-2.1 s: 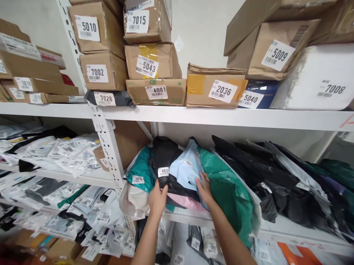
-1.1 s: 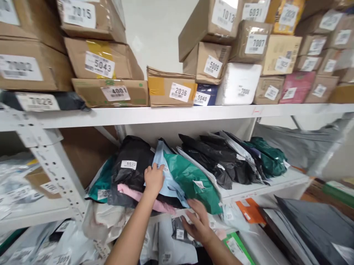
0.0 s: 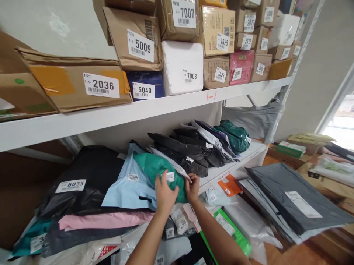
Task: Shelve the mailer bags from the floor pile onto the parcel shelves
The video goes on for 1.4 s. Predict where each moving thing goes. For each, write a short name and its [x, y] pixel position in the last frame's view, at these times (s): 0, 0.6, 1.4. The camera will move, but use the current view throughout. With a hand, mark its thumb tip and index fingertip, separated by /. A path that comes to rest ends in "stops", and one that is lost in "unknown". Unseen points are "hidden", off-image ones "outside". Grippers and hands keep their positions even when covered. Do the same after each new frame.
light blue mailer bag: [129, 185] [135, 183] [142, 193]
left hand: [173, 184]/[167, 170] [136, 165]/[124, 165] [138, 179]/[130, 174]
right hand: [187, 179]/[188, 178] [164, 192]/[164, 181] [164, 192]/[168, 179]

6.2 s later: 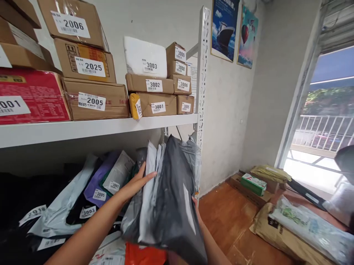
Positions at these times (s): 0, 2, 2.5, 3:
purple mailer bag: [101, 179] [101, 179] [101, 179] [110, 184]

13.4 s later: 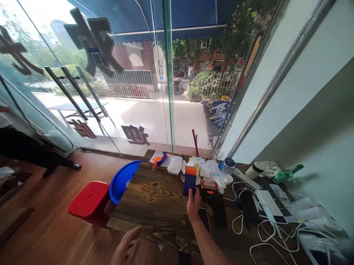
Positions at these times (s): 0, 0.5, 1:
orange and blue tape dispenser: [191, 179] outside hidden

